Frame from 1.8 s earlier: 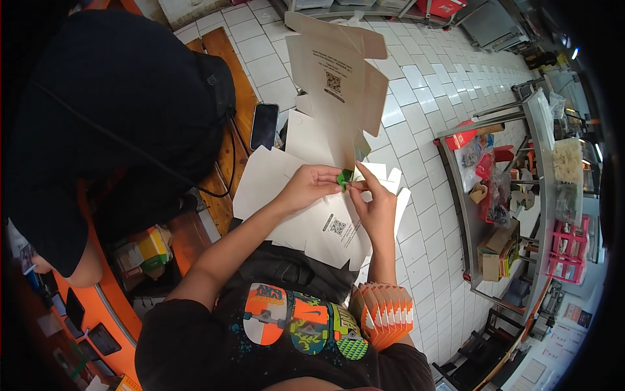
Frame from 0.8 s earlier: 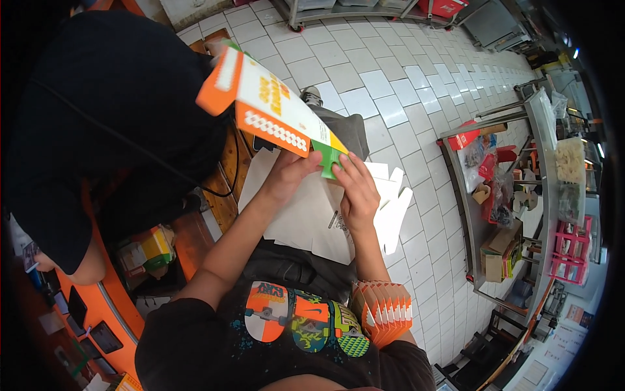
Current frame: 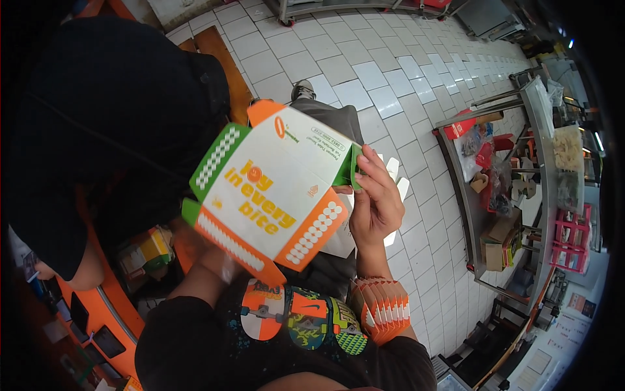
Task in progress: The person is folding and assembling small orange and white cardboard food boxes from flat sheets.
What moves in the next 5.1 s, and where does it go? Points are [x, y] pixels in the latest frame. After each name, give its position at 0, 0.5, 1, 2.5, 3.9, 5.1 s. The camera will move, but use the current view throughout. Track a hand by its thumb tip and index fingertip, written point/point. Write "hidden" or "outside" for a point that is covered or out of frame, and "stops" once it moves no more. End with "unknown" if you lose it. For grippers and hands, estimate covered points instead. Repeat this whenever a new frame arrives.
orange, white, green and yellow cardboard food box: [276, 191] [284, 170] [322, 118] [302, 137] [285, 178] [290, 152]
scrap of clear plastic tape: hidden [276, 208] [318, 150] [324, 168] [298, 220] [307, 194]
left hand: [345, 174]/[342, 142] [349, 187]/[349, 152] [303, 196]/[314, 155] [341, 189]/[330, 185] [322, 212]/[321, 184] [323, 202]/[321, 194]
right hand: [351, 179]/[352, 174] [333, 218]/[371, 220] [346, 195]/[349, 188] [353, 195]/[393, 193] [344, 201]/[402, 188] [334, 208]/[383, 191]

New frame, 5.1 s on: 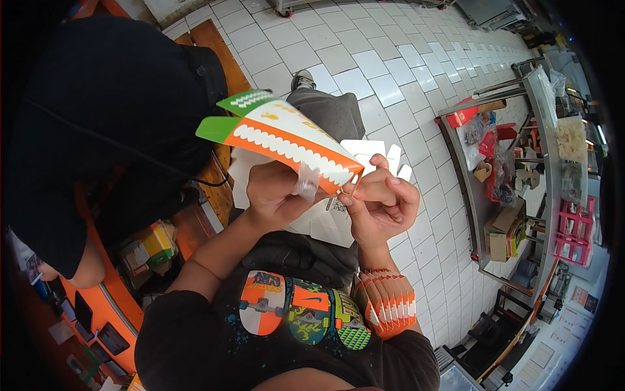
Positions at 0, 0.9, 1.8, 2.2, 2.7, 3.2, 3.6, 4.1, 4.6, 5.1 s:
orange, white, green and yellow cardboard food box: [288, 140] [278, 155] [306, 158] [312, 137] [285, 129] [281, 140] [266, 146] [281, 147] [290, 156] [309, 140]
scrap of clear plastic tape: [307, 182] [281, 203] [296, 108] [295, 103] [269, 173] [271, 178] [273, 200] [266, 190] [285, 191] [313, 195]
left hand: [323, 190]/[321, 182] [320, 201]/[322, 176] [315, 189]/[310, 158] [306, 164]/[305, 148] [330, 186]/[316, 162] [328, 201]/[312, 163] [295, 204]/[309, 157] [324, 206]/[328, 162] [330, 188]/[334, 161] [330, 199]/[324, 155]
right hand: [335, 197]/[385, 178] [334, 198]/[375, 186] [333, 183]/[378, 161] [344, 169]/[349, 165] [332, 178]/[395, 173] [326, 191]/[410, 179] [327, 192]/[366, 151] [333, 193]/[405, 160] [341, 191]/[410, 165] [310, 214]/[329, 177]

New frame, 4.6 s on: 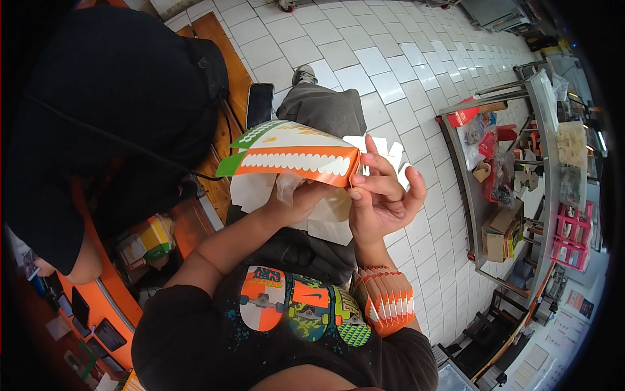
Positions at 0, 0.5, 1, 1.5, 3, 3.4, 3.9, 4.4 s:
orange, white, green and yellow cardboard food box: [293, 152] [313, 135] [334, 132] [325, 145] [330, 147] [363, 139] stops
scrap of clear plastic tape: [287, 187] [315, 192] [288, 181] hidden hidden hidden [259, 112] hidden
left hand: [332, 185]/[337, 157] [332, 195]/[328, 151] [324, 178]/[307, 162] [332, 197]/[321, 183] [351, 184]/[357, 179] [325, 204]/[335, 202] [278, 142]/[257, 126] [240, 32]/[246, 21]
right hand: [344, 188]/[414, 164] [312, 211]/[333, 174] [322, 189]/[337, 183] [339, 183]/[359, 182] [373, 167]/[384, 159] [453, 153]/[451, 148] [446, 148]/[442, 141] [445, 146]/[440, 139]

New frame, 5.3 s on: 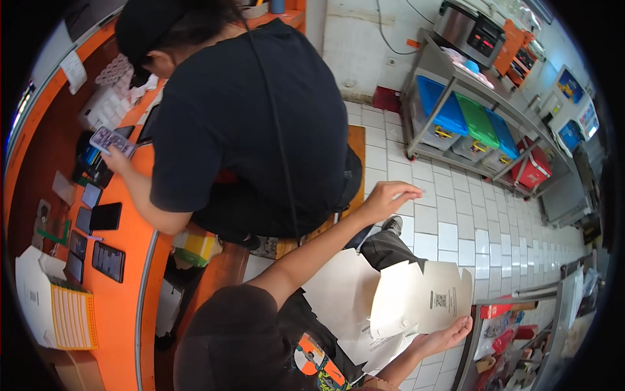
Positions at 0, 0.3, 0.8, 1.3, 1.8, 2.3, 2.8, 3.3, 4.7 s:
orange, white, green and yellow cardboard food box: [415, 298] [414, 296] [411, 295] [416, 293] [425, 288] [476, 252] [410, 254] [390, 283] [435, 273]
left hand: [414, 197]/[419, 192] [414, 205]/[414, 202] [408, 164]/[413, 157] [415, 157]/[425, 143] [436, 222]/[438, 218] [423, 284]/[435, 284] [406, 290]/[405, 291] [410, 289]/[415, 279] [418, 287]/[422, 280]
right hand: [467, 320]/[466, 315] [464, 318]/[462, 313] [457, 316]/[456, 312] [461, 317]/[462, 314] [456, 326]/[461, 328] [431, 311]/[433, 300] [425, 301]/[428, 299] [414, 304]/[432, 290] [420, 296]/[435, 292]

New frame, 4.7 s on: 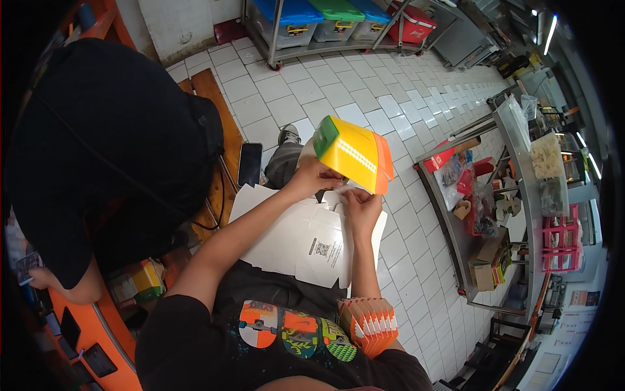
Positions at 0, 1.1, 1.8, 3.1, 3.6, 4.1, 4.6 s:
orange, white, green and yellow cardboard food box: [350, 158] [341, 166] [317, 170] [321, 168] [319, 166] [320, 165] [326, 170]
left hand: [341, 181]/[341, 172] [335, 212]/[336, 196] [337, 190]/[340, 184] [340, 190]/[341, 182] [338, 188]/[341, 179] [341, 190]/[345, 177] [339, 197]/[344, 171]
right hand: [348, 188]/[361, 176] [379, 178]/[379, 178] [348, 194]/[347, 189] [349, 190]/[352, 186] [349, 191]/[347, 185] [345, 194]/[346, 183] [349, 190]/[347, 176]

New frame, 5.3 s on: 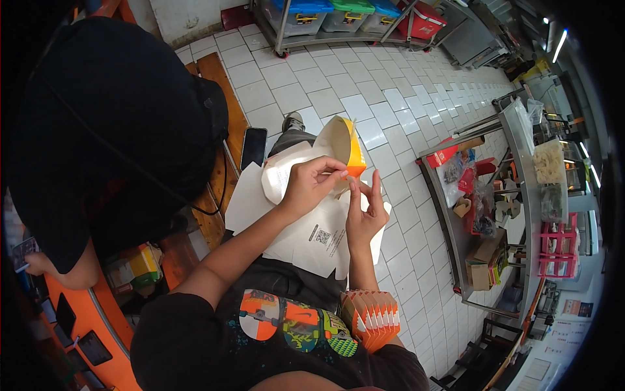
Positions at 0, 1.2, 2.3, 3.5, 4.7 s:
orange, white, green and yellow cardboard food box: [320, 161] [328, 163] [321, 166] [319, 189] [354, 213]
left hand: [340, 174]/[341, 166] [343, 192]/[342, 188] [346, 197]/[350, 178] [331, 196]/[335, 190] [301, 183]/[298, 174]
right hand: [353, 186]/[374, 169] [358, 190]/[400, 174] [360, 198]/[405, 189] [345, 198]/[349, 188] [420, 184]/[414, 177]

